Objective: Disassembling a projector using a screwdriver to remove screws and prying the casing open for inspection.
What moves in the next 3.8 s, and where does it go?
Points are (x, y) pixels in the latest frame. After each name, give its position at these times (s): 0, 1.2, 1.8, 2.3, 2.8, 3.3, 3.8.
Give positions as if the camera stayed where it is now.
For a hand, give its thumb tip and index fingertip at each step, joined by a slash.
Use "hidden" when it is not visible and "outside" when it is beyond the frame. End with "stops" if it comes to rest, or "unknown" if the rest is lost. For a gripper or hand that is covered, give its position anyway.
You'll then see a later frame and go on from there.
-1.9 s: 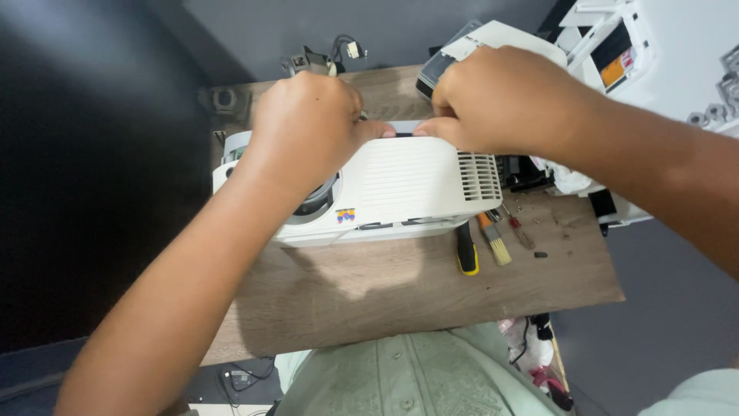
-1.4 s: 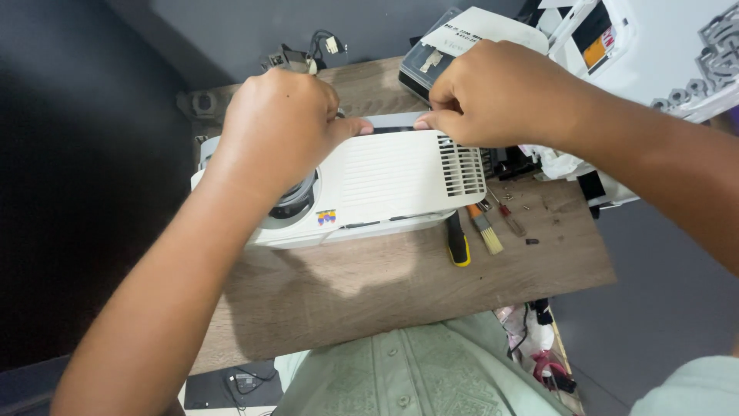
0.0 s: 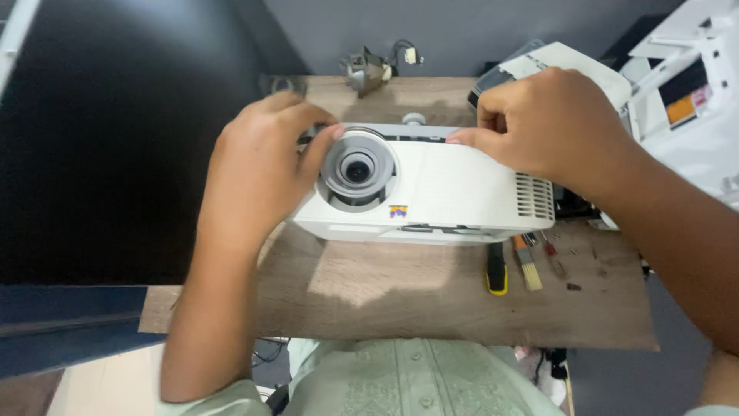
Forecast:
white projector: (418, 185) (410, 183) (411, 176) (398, 198) (396, 182) (393, 179) (400, 180)
left hand: (339, 129)/(333, 130) (314, 137)/(307, 119) (267, 222)/(283, 133) (289, 131)/(293, 128) (315, 101)/(317, 127) (311, 94)/(299, 131) (313, 89)/(301, 124)
right hand: (458, 141)/(498, 144) (452, 138)/(460, 118) (573, 219)/(552, 131) (522, 110)/(475, 129) (492, 91)/(480, 121) (445, 85)/(455, 108) (444, 130)/(454, 123)

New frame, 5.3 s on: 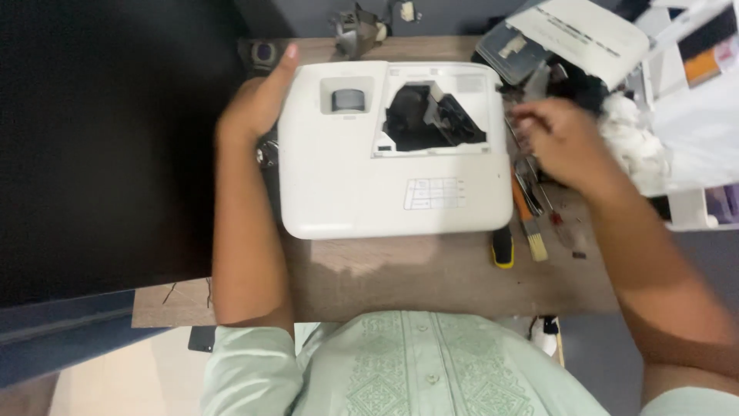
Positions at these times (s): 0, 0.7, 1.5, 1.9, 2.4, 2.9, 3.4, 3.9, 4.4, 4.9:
white projector: (395, 151) (390, 153) (388, 151) (389, 150) (391, 150) (389, 154) (384, 151) (377, 150) (378, 151) (386, 153)
left hand: (294, 45)/(292, 87) (321, 54)/(281, 92) (322, 50)/(285, 89) (322, 50)/(289, 89) (324, 50)/(286, 91) (267, 57)/(283, 89) (274, 101)/(290, 89) (267, 117)/(274, 104) (265, 134)/(270, 110) (270, 137)/(275, 115)
right hand: (524, 122)/(506, 113) (499, 140)/(498, 105) (509, 146)/(499, 127) (514, 141)/(498, 124) (512, 152)/(499, 124) (517, 108)/(516, 97) (251, 121)/(269, 63) (245, 110)/(272, 79) (257, 111)/(266, 99) (269, 142)/(269, 123)

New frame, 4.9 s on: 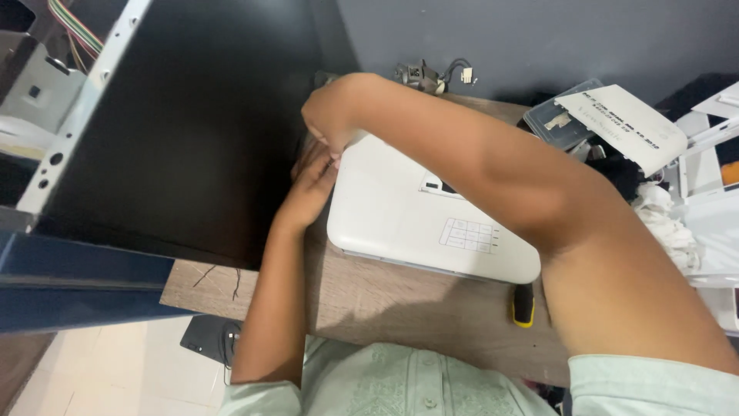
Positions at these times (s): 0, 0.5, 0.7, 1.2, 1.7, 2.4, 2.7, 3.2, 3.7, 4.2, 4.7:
left hand: (339, 162)/(345, 144) (338, 176)/(342, 149) (337, 175)/(343, 147) (336, 172)/(340, 159) (333, 172)/(333, 166) (334, 167)/(333, 149) (335, 169)/(331, 139) (341, 158)/(343, 128) (360, 132)/(341, 165) (326, 166)/(350, 148) (349, 177)/(346, 139)
right hand: (338, 166)/(341, 150) (342, 171)/(342, 144) (341, 169)/(338, 141) (336, 167)/(328, 137) (332, 163)/(324, 135) (329, 161)/(325, 128) (327, 151)/(335, 126) (479, 229)/(487, 180) (473, 274)/(532, 219) (455, 275)/(499, 226) (349, 266)/(319, 242)

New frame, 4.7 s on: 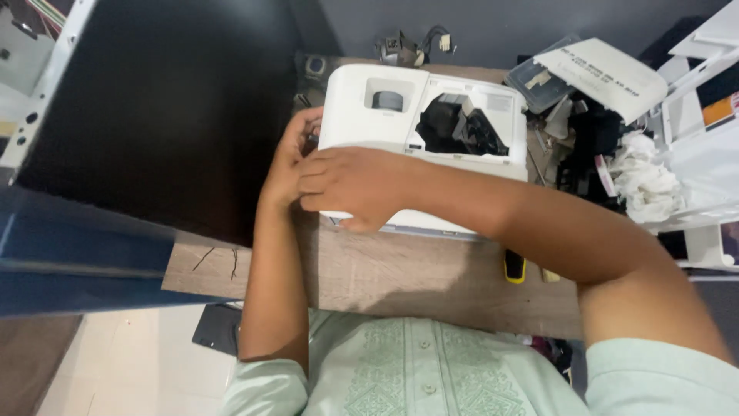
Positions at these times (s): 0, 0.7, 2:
left hand: (330, 146)/(324, 108) (335, 143)/(324, 109) (352, 110)/(324, 124)
right hand: (334, 228)/(303, 207) (336, 213)/(306, 208) (493, 147)/(527, 127)

